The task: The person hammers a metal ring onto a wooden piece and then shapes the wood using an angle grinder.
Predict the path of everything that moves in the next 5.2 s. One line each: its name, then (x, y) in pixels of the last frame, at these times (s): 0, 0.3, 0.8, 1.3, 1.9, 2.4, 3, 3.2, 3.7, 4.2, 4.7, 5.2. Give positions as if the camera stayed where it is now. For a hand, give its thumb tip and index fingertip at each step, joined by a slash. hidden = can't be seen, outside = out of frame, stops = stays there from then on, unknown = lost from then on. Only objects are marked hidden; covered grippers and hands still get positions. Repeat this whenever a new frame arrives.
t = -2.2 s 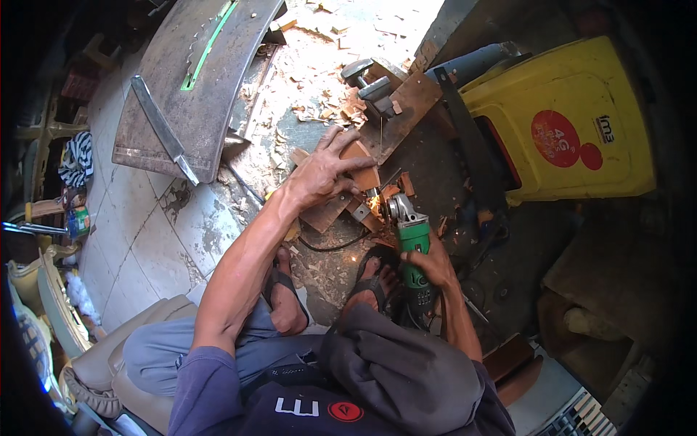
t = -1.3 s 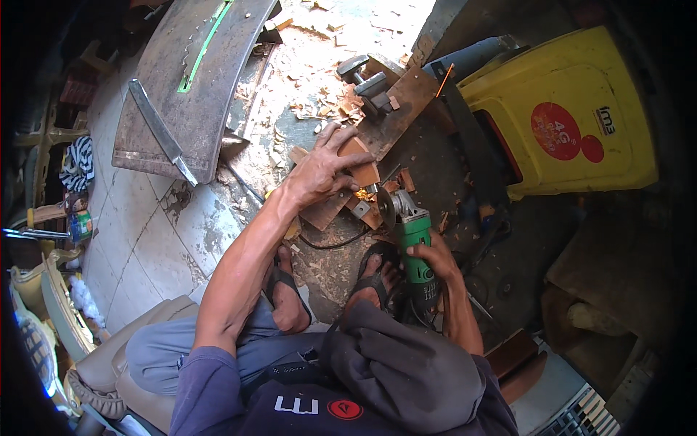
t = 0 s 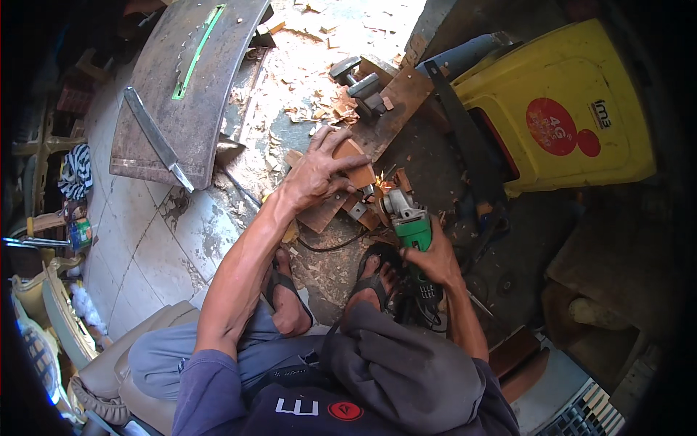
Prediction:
green angle grinder: (412, 229) (399, 229) (414, 221) (409, 213) (410, 211) (415, 212) (413, 212) (415, 213) (415, 212) (414, 207) (417, 205) (413, 209)
curved wooden handle with metal ring: (353, 162) (354, 163) (354, 163) (339, 175) (341, 177) (340, 185) (342, 191) stops
left hand: (351, 191)/(369, 160) (353, 190)/(366, 159) (352, 188)/(366, 159) (350, 192)/(347, 161) (349, 195)/(349, 169) (345, 200)/(351, 183) (342, 202)/(354, 192) (342, 202)/(355, 194) (338, 209)/(354, 198) (339, 209)/(355, 201) (338, 209)/(355, 200) (335, 208)/(353, 193)
right hand: (406, 250)/(421, 216) (399, 260)/(424, 215) (404, 252)/(439, 216) (403, 242)/(438, 204) (401, 242)/(439, 202) (407, 243)/(443, 203) (405, 244)/(440, 206) (405, 244)/(441, 206) (409, 244)/(442, 203) (413, 240)/(441, 196) (416, 237)/(444, 194) (411, 241)/(440, 198)

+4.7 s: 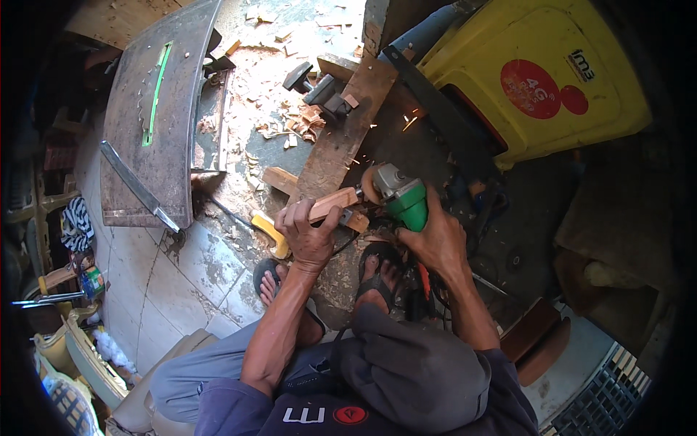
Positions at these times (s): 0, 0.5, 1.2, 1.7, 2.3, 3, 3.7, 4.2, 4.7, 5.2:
green angle grinder: (402, 199) (398, 204) (401, 205) (395, 204) (397, 202) (394, 206) (387, 198) stops
curved wooden handle with metal ring: (327, 204) (323, 201) (324, 192) (320, 187) (322, 185) (318, 181) (316, 179) stops
left hand: (324, 218)/(337, 207) (320, 217)/(333, 201) (326, 208)/(330, 184) (326, 203)/(325, 175) (325, 201)/(320, 172) (325, 198)/(317, 170) (322, 190)/(314, 166) (319, 179)/(309, 162) (316, 169)/(310, 164) (315, 169)/(306, 173)
right hand: (406, 232)/(428, 183) (401, 238)/(425, 187) (400, 238)/(429, 192) (394, 236)/(424, 190) (394, 234)/(424, 189) (392, 234)/(421, 191) (387, 230)/(416, 185) stops

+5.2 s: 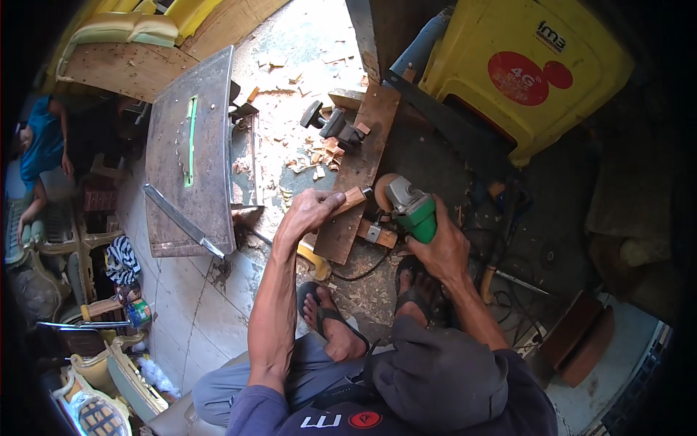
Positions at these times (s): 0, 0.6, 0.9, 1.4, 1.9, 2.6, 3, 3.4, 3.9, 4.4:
green angle grinder: (412, 210) (408, 207) (412, 210) (423, 245) (423, 242) (426, 240) stops
curved wooden handle with metal ring: (340, 204) (337, 206) (334, 204) (345, 210) (351, 208) stops
left hand: (341, 194)/(335, 200) (333, 187)/(331, 202) (330, 184)/(327, 198) (345, 202)/(340, 200) (351, 202)/(348, 198) stops
right hand: (413, 237)/(435, 194) (408, 235)/(432, 192) (414, 238)/(435, 197) (416, 257)/(422, 232) (416, 255)/(420, 230) stops

